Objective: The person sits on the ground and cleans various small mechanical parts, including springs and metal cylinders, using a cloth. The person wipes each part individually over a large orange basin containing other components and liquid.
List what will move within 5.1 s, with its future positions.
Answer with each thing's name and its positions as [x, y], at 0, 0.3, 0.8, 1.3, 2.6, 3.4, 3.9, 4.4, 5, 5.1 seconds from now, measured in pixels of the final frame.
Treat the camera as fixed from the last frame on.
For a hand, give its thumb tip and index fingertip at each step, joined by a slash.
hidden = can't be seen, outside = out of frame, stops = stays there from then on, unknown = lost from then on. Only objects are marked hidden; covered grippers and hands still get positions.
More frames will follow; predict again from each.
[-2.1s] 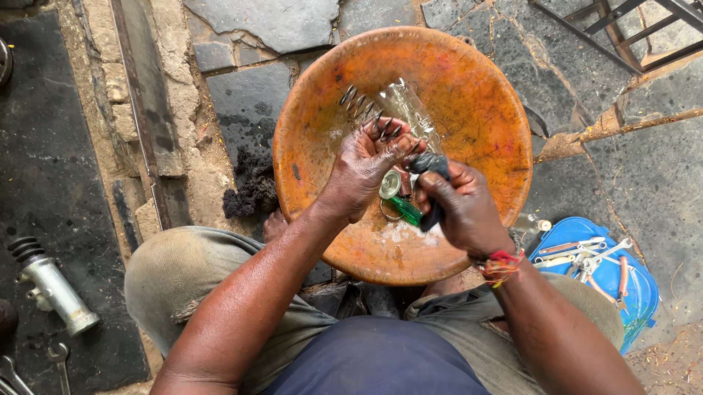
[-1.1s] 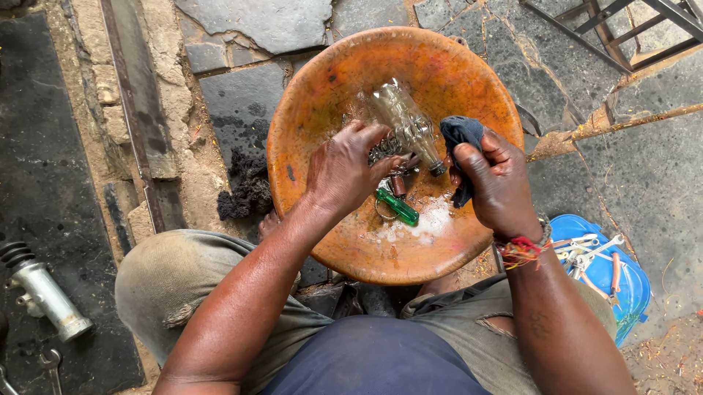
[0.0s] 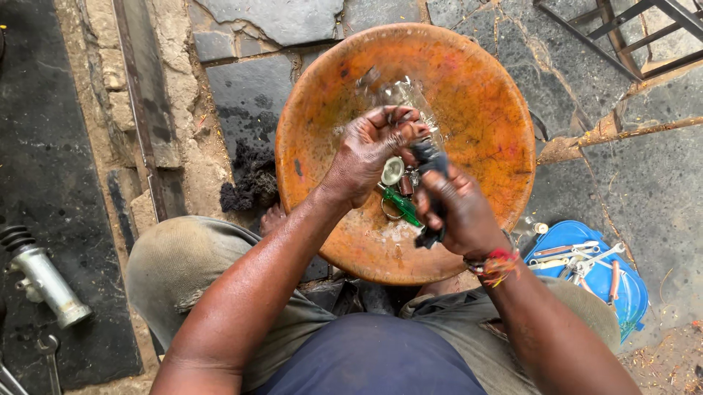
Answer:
long metal coil spring: [393, 112] [387, 107] [379, 120] [373, 111] [418, 149] [429, 137] [429, 138] [428, 136] [436, 131] [435, 132]
dark blue cloth: [432, 176] [421, 165] [422, 161] [448, 155] [441, 157] [451, 152] [444, 159] [442, 158] [450, 155] [448, 153]
small silver-white cylindrical piston: [392, 170] [389, 168] [389, 169] [379, 151] [393, 198] [401, 195] [397, 197] [395, 196] hidden hidden
left hand: [410, 128]/[413, 119] [412, 126]/[400, 121] [404, 127]/[391, 130] [393, 112]/[382, 103] [416, 156]/[433, 160] [412, 148]/[427, 165] [430, 166]/[431, 150] [430, 172]/[427, 144] [429, 175]/[418, 143] [425, 171]/[416, 143]
right hand: [427, 177]/[412, 173] [419, 177]/[420, 185] [418, 174]/[417, 174] [460, 143]/[441, 143] [428, 161]/[431, 157] [439, 157]/[440, 153] [434, 161]/[435, 154] [434, 160]/[432, 151] [440, 159]/[438, 154] [439, 157]/[439, 154]

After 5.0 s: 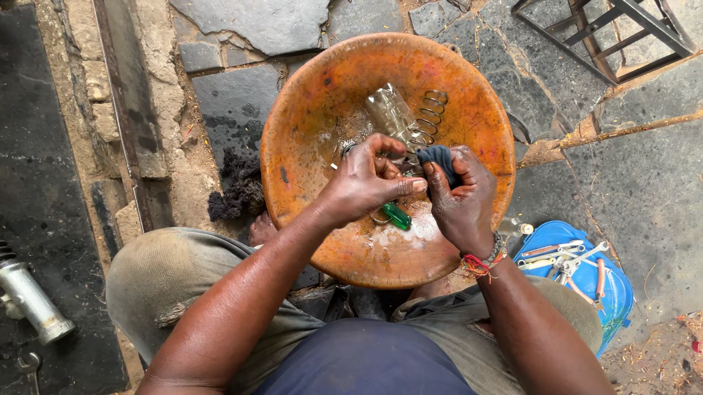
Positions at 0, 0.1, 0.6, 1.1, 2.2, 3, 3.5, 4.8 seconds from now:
long metal coil spring: [424, 137] [423, 138] [421, 131] [433, 150] [417, 118] [392, 141] [390, 132] [384, 141]
dark blue cloth: [438, 160] [435, 159] [438, 161] [441, 162] [431, 160] [435, 178] [424, 173] [418, 172]
small silver-white cylindrical piston: hidden hidden hidden [396, 207] [378, 178] [355, 167] [371, 173] [378, 171]
left hand: [418, 181]/[407, 149] [414, 177]/[405, 149] [417, 177]/[407, 148] [408, 154]/[419, 143] [380, 132]/[398, 137] [377, 121]/[385, 126] [385, 133]/[399, 117] [372, 123]/[377, 126]
right hand: [428, 165]/[426, 160] [427, 163]/[427, 160] [433, 163]/[433, 159] [434, 169]/[437, 165] [432, 160]/[425, 154] [429, 187]/[421, 173] [426, 184]/[416, 175] [394, 181]/[411, 142]

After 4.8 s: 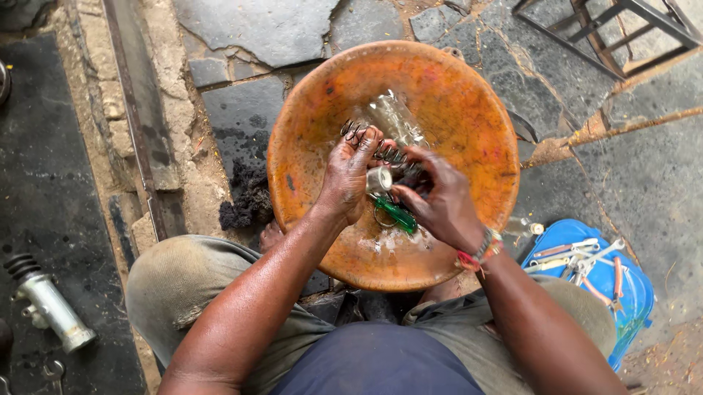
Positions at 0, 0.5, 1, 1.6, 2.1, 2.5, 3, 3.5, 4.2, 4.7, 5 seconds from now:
long metal coil spring: [382, 149] [402, 145] [427, 279] [434, 356] [446, 361] [474, 366] [459, 198] [433, 151] [444, 176] [436, 170] [431, 169]
dark blue cloth: [417, 179] [431, 194] stops
small silver-white cylindrical piston: [379, 179] [406, 180] stops
left hand: [371, 133]/[375, 136] [383, 140]/[376, 124] [392, 300]/[382, 268] outside/[360, 385] outside outside [402, 201]/[401, 165] [394, 148]/[395, 122] [404, 178]/[402, 152] [389, 182]/[388, 160] [387, 182]/[382, 166]
right hand: [394, 188]/[408, 149] [425, 170]/[424, 146] [462, 299]/[487, 285] [483, 345]/[511, 352] [528, 337]/[558, 345] [564, 333]/[593, 347] [498, 216]/[513, 202] [474, 165]/[483, 146] [499, 191]/[505, 174] [479, 193]/[492, 168] [474, 174]/[484, 166]

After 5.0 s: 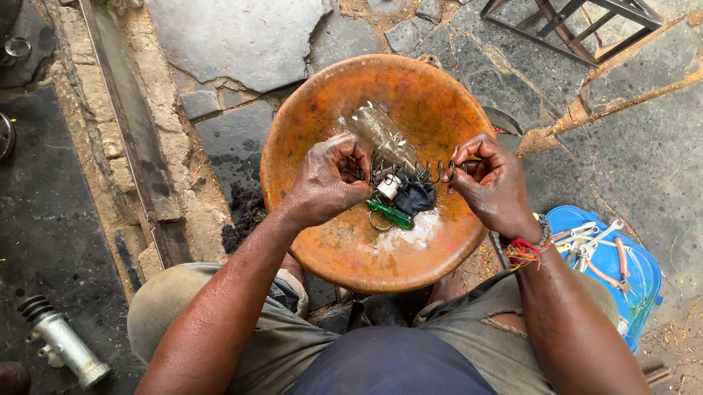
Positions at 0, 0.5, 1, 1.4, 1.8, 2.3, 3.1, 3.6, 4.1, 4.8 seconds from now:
long metal coil spring: [409, 171] [431, 176] [438, 188] [416, 162] [398, 160] [392, 178] [391, 171] [391, 177] [397, 162] [400, 152]
left hand: [368, 187]/[361, 173] [373, 208]/[361, 201] [352, 233]/[344, 223] [366, 186]/[362, 170] [356, 154]/[358, 143] [357, 147]/[361, 149] [360, 148]/[362, 143] [352, 149]/[372, 155] [355, 143]/[361, 136] [358, 148]/[360, 136]
right hand: [451, 172]/[459, 164] [475, 173]/[480, 159] [500, 176]/[510, 167] [452, 171]/[459, 163] [438, 171]/[445, 160] [440, 184]/[432, 179] [410, 193]/[411, 170] [433, 195]/[417, 176] [425, 188]/[425, 157] [437, 171]/[440, 147]

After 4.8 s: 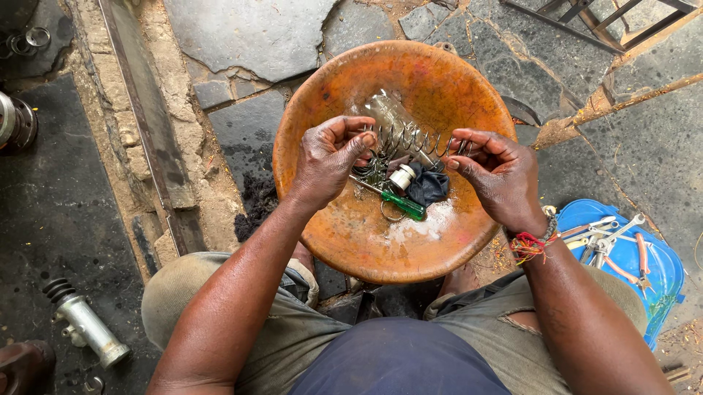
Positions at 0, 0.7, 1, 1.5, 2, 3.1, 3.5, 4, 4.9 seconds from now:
long metal coil spring: [414, 140] [410, 147] [409, 143] [454, 128] [427, 127] stops
dark blue cloth: [428, 187] [428, 187] [428, 187] [428, 187] [421, 183] [424, 165] [427, 152] [421, 170] [438, 180]
black ribbed rubber boot: [365, 168] [365, 168] [365, 168] [370, 156] [373, 136] [406, 158] [399, 147] [406, 162] [417, 166]
left hand: [370, 136]/[373, 124] [370, 128]/[372, 135] [360, 117]/[364, 143] [365, 167]/[373, 139] [369, 151]/[362, 132] [408, 173]/[409, 169] [401, 162]/[402, 159] [408, 173]/[414, 163] [409, 165]/[419, 144]
right hand: [452, 160]/[456, 134] [445, 168]/[445, 139] [448, 165]/[446, 142] [467, 151]/[480, 132] [436, 183]/[429, 170] [427, 154]/[427, 152] [421, 158]/[419, 141] [414, 170]/[418, 164] [430, 156]/[426, 154]

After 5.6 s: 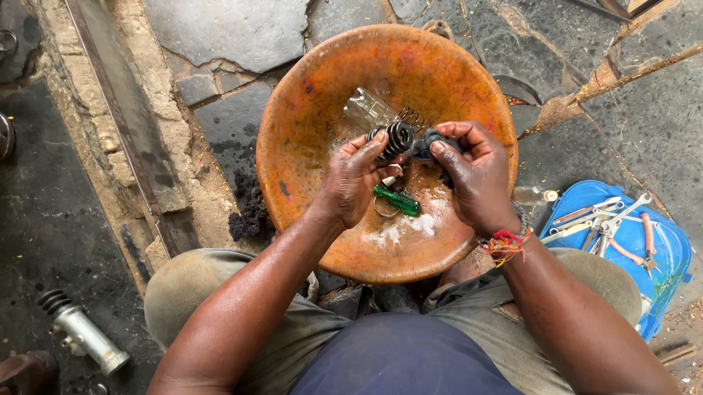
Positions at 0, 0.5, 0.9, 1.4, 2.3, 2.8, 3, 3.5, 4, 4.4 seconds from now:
dark blue cloth: [435, 149] [426, 179] [440, 171] [425, 180] [431, 167] [430, 165] [431, 168] [429, 174] [429, 157] [424, 153]
black ribbed rubber boot: [393, 139] [401, 154] [400, 139] [392, 146] [394, 149] [393, 149] [393, 152] [402, 148] [391, 160] [389, 165]
left hand: [380, 137]/[393, 138] [404, 170]/[408, 160] [398, 159]/[392, 150] [392, 159]/[387, 148] [375, 147]/[367, 124] [382, 158]/[377, 130] [385, 163]/[384, 132] [393, 170]/[384, 132] [407, 183]/[391, 141] [396, 185]/[385, 144]
right hand: [434, 145]/[438, 131] [418, 158]/[417, 156] [439, 147]/[433, 149] [407, 169]/[401, 156] [406, 172]/[411, 158] [409, 167]/[409, 154] [409, 171]/[408, 159] [417, 162]/[412, 151] [415, 164]/[415, 147] [423, 158]/[423, 141]

